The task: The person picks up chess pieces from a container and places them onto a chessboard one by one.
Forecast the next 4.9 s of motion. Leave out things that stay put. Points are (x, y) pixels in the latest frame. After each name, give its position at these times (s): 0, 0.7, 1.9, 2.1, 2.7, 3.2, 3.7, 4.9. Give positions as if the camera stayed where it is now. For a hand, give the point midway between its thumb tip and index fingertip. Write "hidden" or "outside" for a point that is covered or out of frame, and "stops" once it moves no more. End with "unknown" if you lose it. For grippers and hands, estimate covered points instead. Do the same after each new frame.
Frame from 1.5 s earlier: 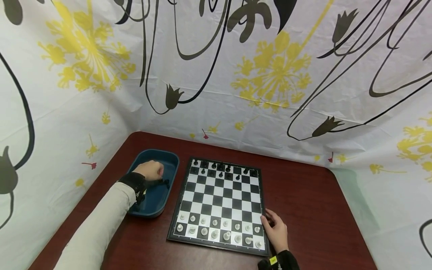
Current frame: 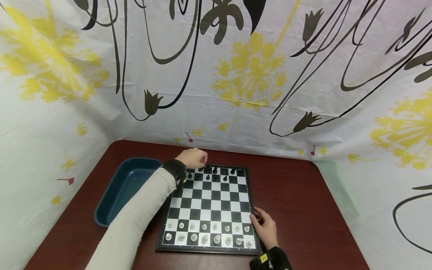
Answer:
left hand: (205, 165) (235, 175) (236, 178) (237, 178) (237, 178) (212, 162) (171, 159) (150, 190)

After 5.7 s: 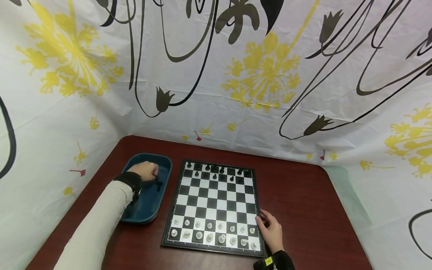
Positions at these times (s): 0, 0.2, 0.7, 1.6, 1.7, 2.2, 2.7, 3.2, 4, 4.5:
black chess pawn: (157, 178) (161, 165) (191, 155) (251, 170) (252, 173) (252, 178) stops
left hand: (156, 177) (161, 167) (194, 156) (252, 170) (255, 171) (253, 177) (254, 179) (237, 168) (171, 166) (163, 184)

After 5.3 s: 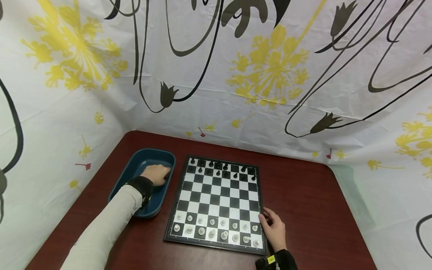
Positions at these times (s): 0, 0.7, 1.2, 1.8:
black chess bishop: hidden hidden (226, 157) (241, 163)
left hand: (166, 180) (185, 152) (228, 154) (243, 162)

